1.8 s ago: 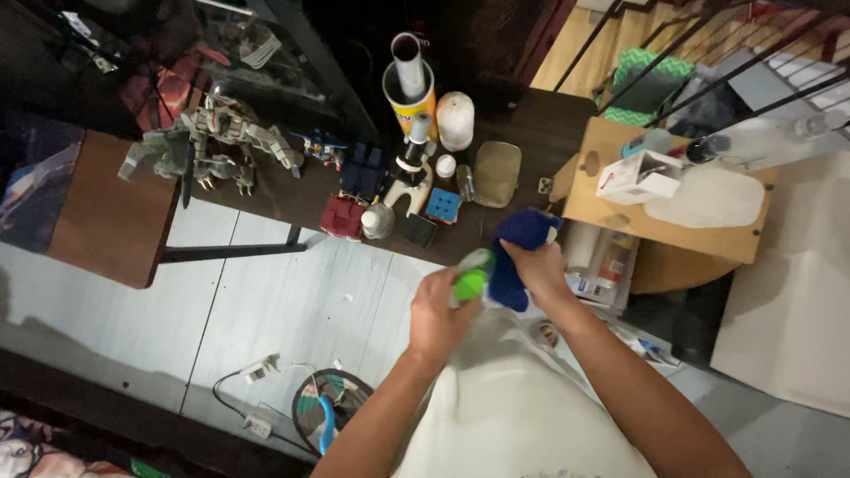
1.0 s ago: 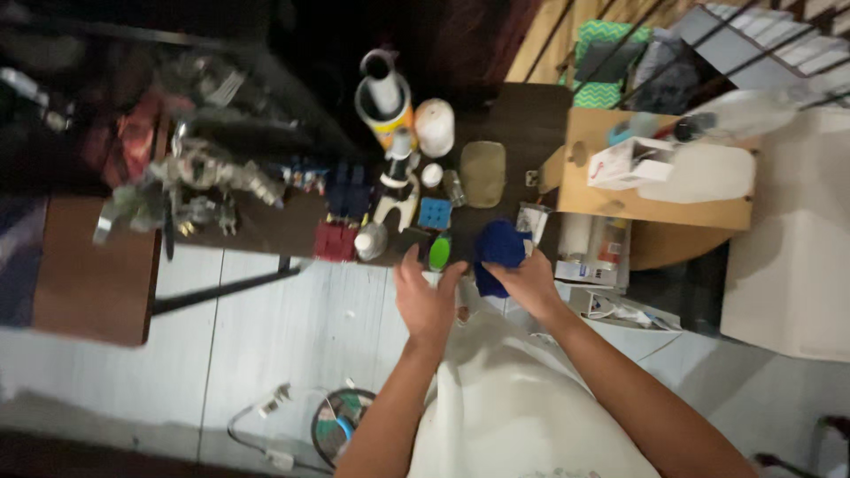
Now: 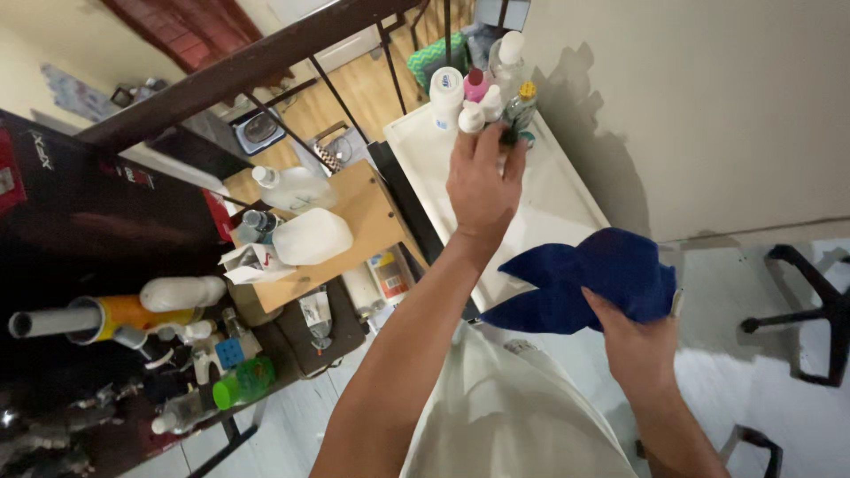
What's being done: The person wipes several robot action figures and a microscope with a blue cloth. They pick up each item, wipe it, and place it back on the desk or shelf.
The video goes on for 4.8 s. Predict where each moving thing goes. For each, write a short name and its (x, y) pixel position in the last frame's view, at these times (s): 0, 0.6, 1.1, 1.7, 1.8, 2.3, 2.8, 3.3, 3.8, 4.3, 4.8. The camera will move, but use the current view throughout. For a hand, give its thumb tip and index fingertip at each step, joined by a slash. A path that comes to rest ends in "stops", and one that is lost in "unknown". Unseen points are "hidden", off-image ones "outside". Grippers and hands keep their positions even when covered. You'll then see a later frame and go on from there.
blue cloth: (591, 281) (428, 296) (355, 307) (311, 359) (316, 353) (362, 331) (518, 295) (523, 268) (397, 339) (329, 367) (357, 359)
small dark glass bottle: (509, 135) (363, 278) (313, 356) (264, 319) (267, 309) hidden hidden hidden hidden (288, 309) (288, 309)
black and yellow bottle with white cap: (470, 122) (470, 122) (470, 122) (470, 122) (470, 122) (470, 122) (490, 136) (484, 279) (335, 370) (257, 382) hidden
left hand: (527, 143)/(506, 125) (377, 288)/(380, 269) (305, 383)/(267, 387) (240, 339)/(234, 340) (242, 330)/(236, 332) (225, 346)/(208, 342) (487, 155)/(474, 121) (494, 273)/(480, 233) (360, 375)/(328, 346) (265, 382)/(245, 377) (265, 345)/(269, 345)
right hand: (589, 289)/(599, 263) (444, 313)/(405, 252) (359, 301)/(345, 309) (330, 357)/(308, 333) (334, 352)/(318, 326) (375, 342)/(371, 309) (530, 311)/(536, 284) (523, 277)/(529, 229) (384, 343)/(360, 313) (345, 368)/(315, 340) (374, 354)/(355, 330)

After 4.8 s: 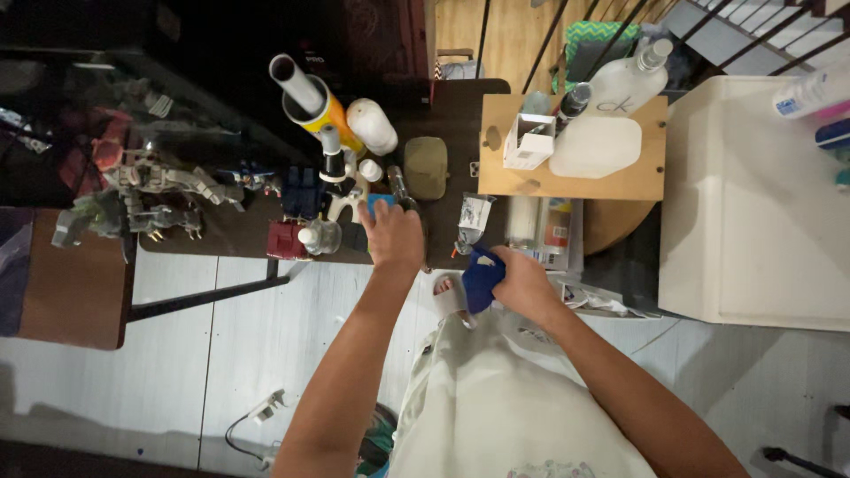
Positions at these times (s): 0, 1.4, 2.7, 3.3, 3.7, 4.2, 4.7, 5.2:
blue cloth: (481, 279) (714, 291) (411, 277) (302, 293) (298, 287) (526, 313) (747, 359) (770, 286)
white bottle with blue label: (806, 94) (744, 81) (307, 326) (224, 263) (236, 253) stops
dark blue bottle with white cap: (834, 133) (834, 133) (834, 133) (834, 133) (834, 133) (834, 133) (763, 153) (803, 267)
left hand: (408, 223)/(406, 226) (741, 105)/(752, 37) (330, 322)/(273, 312) (240, 257)/(209, 254) (230, 257)/(213, 251) (454, 327)/(419, 305) (760, 169)/(759, 126) (806, 284)/(800, 261)
right hand: (501, 283)/(491, 253) (755, 326)/(735, 273) (405, 298)/(403, 265) (309, 282)/(301, 266) (294, 296)/(292, 260) (544, 345)/(549, 294) (823, 382)/(797, 362) (740, 312)/(769, 236)

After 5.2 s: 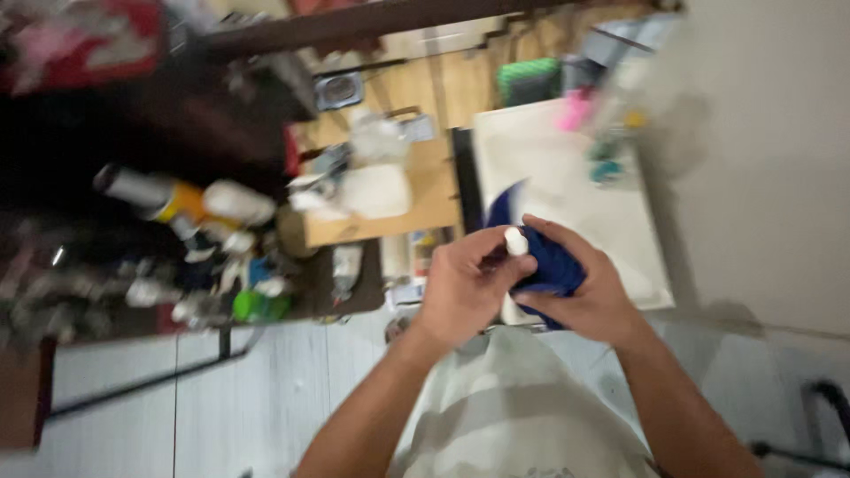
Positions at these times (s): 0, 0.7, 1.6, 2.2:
blue cloth: (545, 266) (303, 305) (168, 360) (197, 348)
dark blue bottle with white cap: (515, 246) (205, 378) (115, 355) (58, 353)
left hand: (534, 261)/(531, 239) (261, 373)/(219, 370) (124, 350)/(113, 347) (77, 354)/(4, 369)
right hand: (525, 295)/(536, 219) (286, 301)/(293, 284) (159, 370)/(167, 313) (189, 367)/(210, 296)

